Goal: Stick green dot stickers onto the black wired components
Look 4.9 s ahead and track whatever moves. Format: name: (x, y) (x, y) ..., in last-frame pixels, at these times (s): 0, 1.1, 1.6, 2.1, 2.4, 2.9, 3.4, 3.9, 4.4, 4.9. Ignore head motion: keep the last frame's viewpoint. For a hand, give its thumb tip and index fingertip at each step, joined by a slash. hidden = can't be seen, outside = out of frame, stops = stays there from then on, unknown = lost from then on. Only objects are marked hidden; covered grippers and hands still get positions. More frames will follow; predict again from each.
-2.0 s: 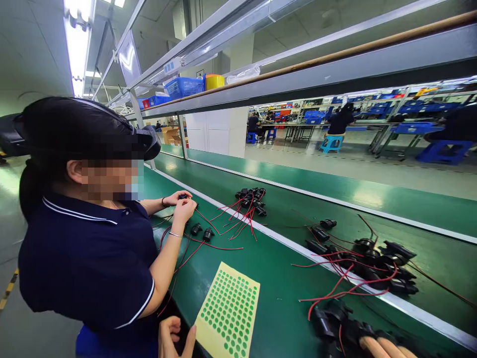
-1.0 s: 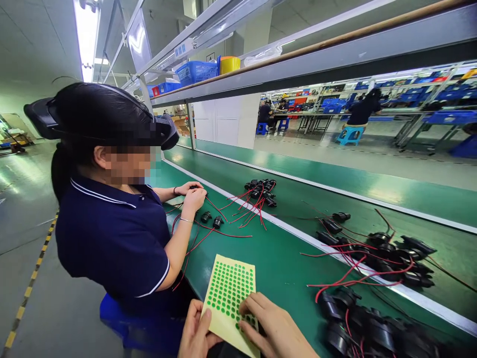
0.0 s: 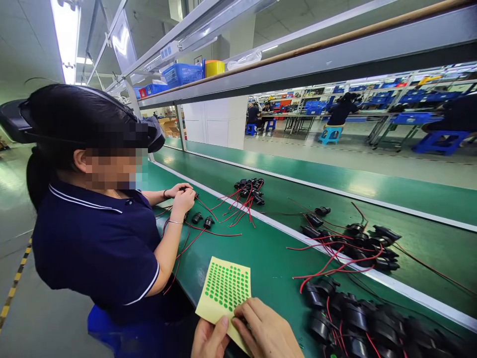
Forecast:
yellow sheet of green dot stickers: (226, 295) (215, 280) (217, 277) (212, 273) stops
black component with red wire: (322, 211) (322, 211) (322, 211) (322, 211) (321, 206) (315, 230) (284, 320) (273, 323) (275, 327) (278, 332)
green dot sticker: hidden hidden hidden hidden hidden hidden (334, 273) (315, 279) (330, 281) (346, 283)
left hand: (226, 315)/(222, 295) (189, 174)/(196, 179) (191, 179)/(193, 186) (191, 177)/(194, 180) (199, 186)/(199, 183) (264, 222)/(260, 210) (300, 352)/(302, 310) (311, 349)/(300, 329) unknown

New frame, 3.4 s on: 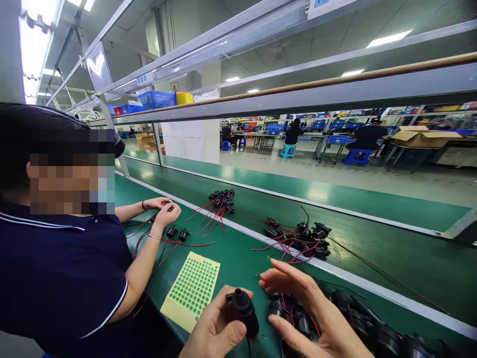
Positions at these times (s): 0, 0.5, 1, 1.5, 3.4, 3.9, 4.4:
black component with red wire: (243, 311) (236, 317) (238, 319) (240, 322) (250, 335) (249, 327) (243, 322)
green dot sticker: (268, 259) (260, 267) (268, 266) (277, 265) (251, 284) hidden hidden
left hand: (243, 324)/(250, 294) (252, 321)/(250, 312) unknown
right hand: (277, 306)/(271, 263) (269, 296)/(257, 272) (272, 295)/(267, 271) (275, 299)/(275, 270) (269, 331)/(253, 292) unknown

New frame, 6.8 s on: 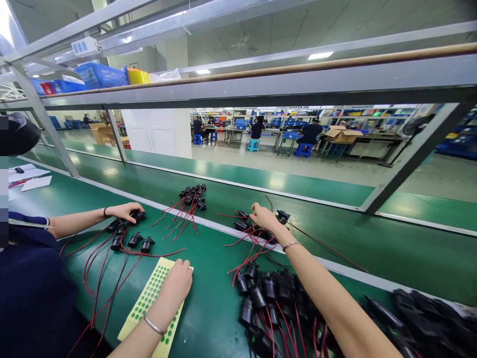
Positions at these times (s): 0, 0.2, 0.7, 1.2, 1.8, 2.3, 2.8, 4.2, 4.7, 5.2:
black component with red wire: (242, 215) (241, 213) (247, 185) outside outside outside outside outside outside outside
green dot sticker: hidden hidden (250, 158) (243, 215) (231, 318) (230, 315) (237, 320) hidden hidden hidden
left hand: (205, 278)/(189, 295) (199, 274)/(190, 289) (149, 218)/(158, 218) outside/(224, 300) (194, 349)/(216, 325) outside/(213, 334) outside/(218, 347) outside outside outside/(228, 357)
right hand: (245, 217)/(247, 211) (237, 207)/(239, 202) (248, 180)/(246, 162) (234, 332)/(240, 279) (235, 312)/(241, 334) (237, 309)/(238, 324) (238, 313)/(241, 324) unknown

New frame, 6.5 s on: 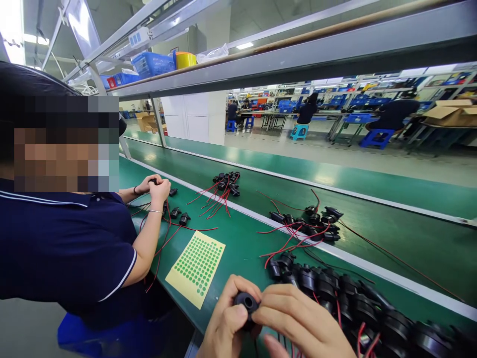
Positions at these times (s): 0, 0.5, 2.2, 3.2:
yellow sheet of green dot stickers: (196, 266) (196, 266) (196, 266) (194, 294)
black component with red wire: (245, 309) (258, 316) hidden hidden
left hand: (245, 304)/(259, 307) (258, 307)/(270, 311) (200, 283)/(197, 294) (199, 311)/(197, 302)

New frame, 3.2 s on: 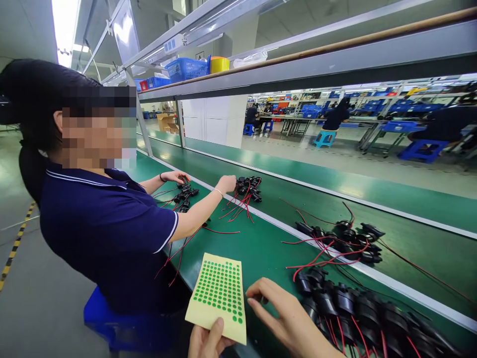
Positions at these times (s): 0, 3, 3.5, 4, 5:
yellow sheet of green dot stickers: (218, 294) (206, 258) stops
black component with red wire: hidden (352, 280) (310, 305) (341, 340) (343, 351)
green dot sticker: hidden hidden (390, 347) (358, 327) outside
left hand: (225, 313)/(220, 303) (314, 279)/(346, 308) (311, 300)/(312, 289) (344, 351)/(341, 322) outside/(345, 337)
right hand: (251, 297)/(248, 305) (355, 261)/(386, 222) (397, 341)/(386, 293) (370, 326)/(369, 291) (371, 357)/(360, 322)

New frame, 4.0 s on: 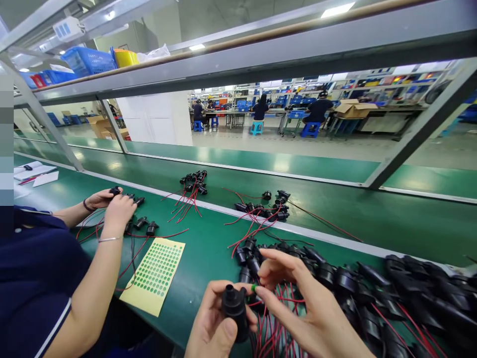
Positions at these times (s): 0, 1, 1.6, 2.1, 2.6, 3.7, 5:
black component with red wire: (236, 310) (246, 315) (248, 315) (248, 317) (248, 321) (242, 317) (234, 267)
green dot sticker: (253, 288) (263, 324) hidden hidden hidden hidden hidden
left hand: (233, 321)/(240, 292) (247, 329)/(250, 300) (253, 336)/(253, 301) (252, 343)/(251, 303) (253, 344)/(252, 305) (239, 333)/(248, 300) (227, 257)/(224, 245)
right hand: (263, 282)/(257, 255) (256, 312)/(254, 284) (262, 320)/(251, 288) (265, 320)/(252, 292) (260, 325)/(249, 293) unknown

